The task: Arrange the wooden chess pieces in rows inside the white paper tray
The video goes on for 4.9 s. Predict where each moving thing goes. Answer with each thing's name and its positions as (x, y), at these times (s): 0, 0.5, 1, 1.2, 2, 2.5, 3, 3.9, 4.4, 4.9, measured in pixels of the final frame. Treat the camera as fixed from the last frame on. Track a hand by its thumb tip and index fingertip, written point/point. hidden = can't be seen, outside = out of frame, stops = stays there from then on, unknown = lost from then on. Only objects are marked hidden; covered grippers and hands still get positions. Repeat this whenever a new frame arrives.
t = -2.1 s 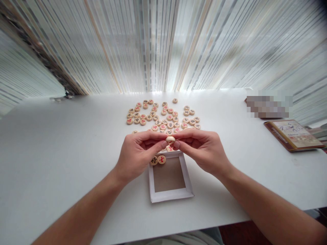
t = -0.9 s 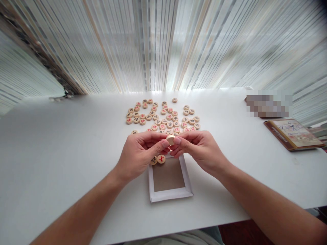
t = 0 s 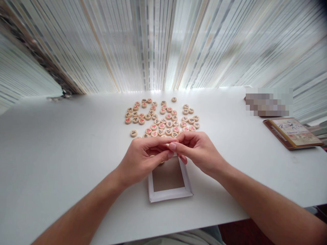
round wooden chess piece with red character: (172, 146) (171, 143) (174, 145) (173, 146) (169, 143) (169, 143) (168, 144) (163, 158) stops
left hand: (175, 154)/(182, 140) (174, 149)/(176, 136) (176, 154)/(181, 140) (176, 153)/(179, 140) (174, 151)/(172, 140) (174, 148)/(172, 140) (171, 142)/(170, 139) (160, 134)/(162, 138) stops
right hand: (166, 150)/(174, 151) (170, 148)/(168, 143) (167, 149)/(173, 151) (167, 149)/(173, 153) (169, 147)/(169, 147) (170, 143)/(168, 145) (169, 151)/(167, 143) (164, 159)/(166, 158) (161, 161)/(164, 160) (161, 163)/(164, 159)

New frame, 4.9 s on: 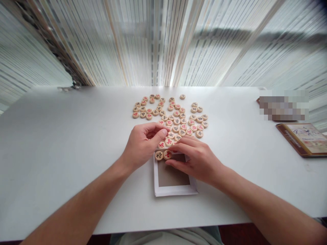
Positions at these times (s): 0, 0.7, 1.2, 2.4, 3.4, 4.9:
round wooden chess piece with black character: (194, 110) (194, 110) (194, 110) (194, 110) (188, 111) (186, 144)
left hand: (170, 131)/(171, 134) (169, 131)/(170, 135) (166, 128)/(167, 132) (157, 125)/(159, 129) (160, 127)/(163, 131) (187, 147)/(189, 139)
right hand: (167, 159)/(171, 155) (174, 152)/(176, 153) (184, 139)/(187, 144) (203, 107)/(200, 106) (186, 112)/(186, 109) (189, 144)/(185, 137)

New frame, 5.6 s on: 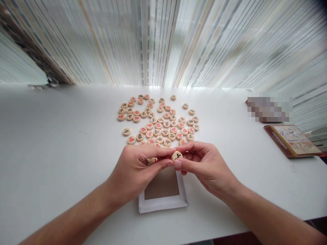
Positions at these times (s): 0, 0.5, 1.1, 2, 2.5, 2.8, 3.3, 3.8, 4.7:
round wooden chess piece with black character: (177, 157) (176, 157) (179, 158) (176, 156) (176, 152) (176, 153) (177, 154) (177, 159) (180, 164)
left hand: (173, 162)/(185, 152) (174, 161)/(184, 151) (176, 166)/(191, 154) (176, 160)/(181, 149) (174, 158)/(177, 149) (173, 157)/(177, 146) (174, 156)/(179, 150) (177, 165)/(180, 152) (180, 169)/(187, 167)
right hand: (172, 173)/(174, 152) (177, 153)/(173, 153) (174, 167)/(177, 158) (177, 163)/(175, 148) (176, 160)/(177, 147) (179, 157)/(175, 145) (177, 162)/(171, 150) (178, 154)/(176, 171) (177, 163)/(182, 170)

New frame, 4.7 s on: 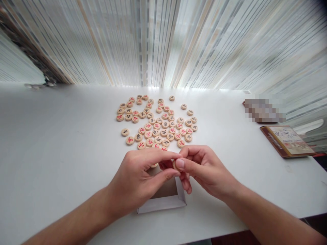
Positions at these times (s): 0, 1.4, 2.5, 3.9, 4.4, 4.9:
round wooden chess piece with black character: (178, 165) (173, 160) (173, 158) (163, 169) (162, 163) (161, 163)
left hand: (178, 170)/(185, 167) (176, 158)/(183, 156) (168, 157)/(173, 152) (153, 139)/(154, 134) stops
right hand: (175, 164)/(180, 171) (178, 158)/(173, 164) (173, 166)/(170, 153) (166, 172)/(163, 171) (165, 166)/(163, 169) (165, 167)/(163, 169)

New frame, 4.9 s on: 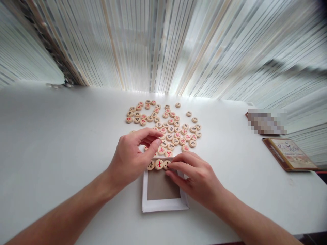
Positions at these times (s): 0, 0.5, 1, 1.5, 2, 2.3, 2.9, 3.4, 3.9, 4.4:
round wooden chess piece with black character: (189, 114) (189, 114) (188, 114) (172, 153) (175, 155) (175, 153) (176, 156) (177, 155) (177, 152) (179, 151)
left hand: (162, 141)/(163, 137) (156, 137)/(158, 136) (154, 136)/(157, 135) (168, 144)/(168, 150) (176, 154)/(173, 154) (177, 156)/(177, 157) (182, 165)/(184, 154) (178, 157)/(183, 151) (178, 154)/(181, 143) (180, 154)/(182, 144)
right hand: (170, 169)/(168, 170) (194, 129)/(193, 129) (186, 114)/(188, 112) (171, 154)/(167, 148) (173, 164)/(173, 151) (174, 162)/(175, 153) (173, 166)/(177, 155) (176, 160)/(177, 154) (179, 152)/(174, 146) (177, 161)/(176, 147)

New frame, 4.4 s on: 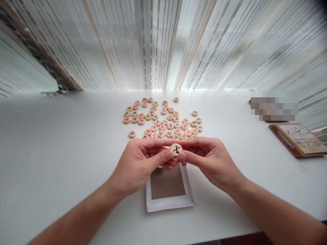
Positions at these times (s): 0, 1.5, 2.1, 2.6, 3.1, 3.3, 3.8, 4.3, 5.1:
round wooden chess piece with black character: (176, 150) (177, 154) (182, 156) (179, 155) (179, 156) (178, 155) (177, 152) (178, 150) (176, 148)
left hand: (179, 151)/(182, 141) (181, 163)/(183, 148) (181, 166)/(194, 155) (185, 164)/(190, 150) (185, 160)/(186, 151) (184, 157)/(185, 150) (181, 159)/(181, 146) (180, 160)/(177, 143) (183, 159)/(182, 142)
right hand: (177, 159)/(176, 145) (177, 162)/(175, 152) (174, 172)/(181, 162) (174, 164)/(176, 160) (172, 176)/(176, 159) (175, 167)/(175, 159) (176, 157)/(175, 154) (180, 152)/(178, 143) (180, 154)/(176, 143)

